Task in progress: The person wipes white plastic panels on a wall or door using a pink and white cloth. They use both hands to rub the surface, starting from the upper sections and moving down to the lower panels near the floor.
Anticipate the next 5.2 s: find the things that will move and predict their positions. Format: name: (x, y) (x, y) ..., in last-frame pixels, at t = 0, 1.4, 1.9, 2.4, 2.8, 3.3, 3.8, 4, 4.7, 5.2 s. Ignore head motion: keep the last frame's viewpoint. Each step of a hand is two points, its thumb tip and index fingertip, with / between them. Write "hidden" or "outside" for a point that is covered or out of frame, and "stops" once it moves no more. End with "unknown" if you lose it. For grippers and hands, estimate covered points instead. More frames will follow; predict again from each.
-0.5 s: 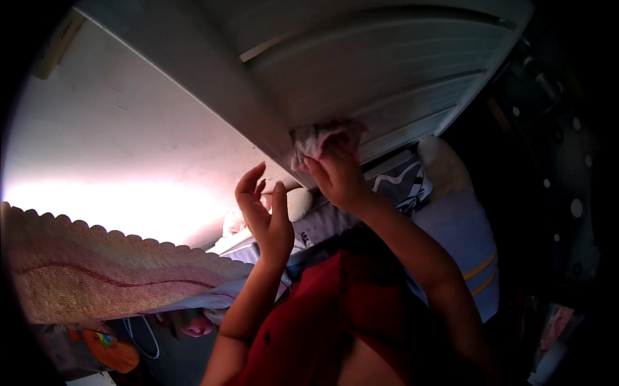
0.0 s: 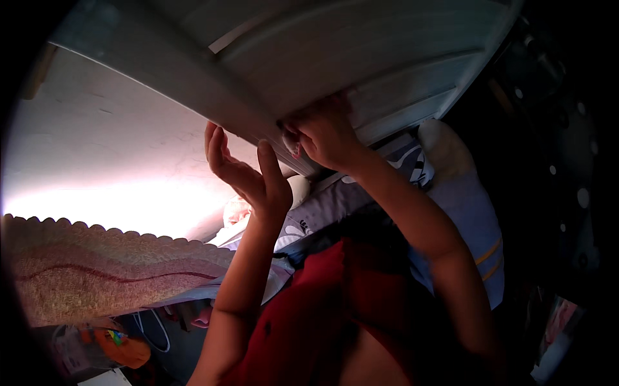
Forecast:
pink and white cloth: (311, 124) (369, 100) (346, 113) (394, 75) (428, 53) (358, 67) (475, 43) (450, 55) (509, 13) (379, 32)
left hand: (264, 138)/(218, 125) (268, 131)/(207, 131) (271, 126)/(205, 131) (271, 132)/(213, 132) (276, 139)/(214, 131) (285, 143)/(230, 127) (292, 146)/(242, 127) (291, 143)/(241, 121) (277, 144)/(231, 137) (267, 166)/(213, 155)
right hand: (293, 132)/(292, 132) (351, 99)/(356, 86) (302, 121)/(317, 109) (351, 91)/(354, 80) (384, 62)/(399, 46) (310, 89)/(319, 59) (447, 34)/(455, 20) (417, 55)/(424, 39) (489, 1)/(492, 4) (350, 39)/outside

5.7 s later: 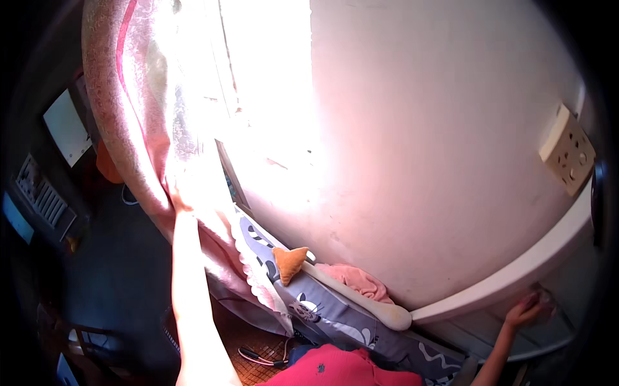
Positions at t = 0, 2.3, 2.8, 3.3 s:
pink and white cloth: (538, 304) hidden (480, 374) outside
pink scalloped curtain: (160, 140) (143, 142) (206, 165) (206, 165)
left hand: (183, 172)/(181, 162) (197, 195)/(176, 183) (366, 345)/(387, 325) (353, 358)/(381, 328)
right hand: (533, 296)/(543, 288) (541, 301)/(548, 299) (498, 377)/(504, 368) outside

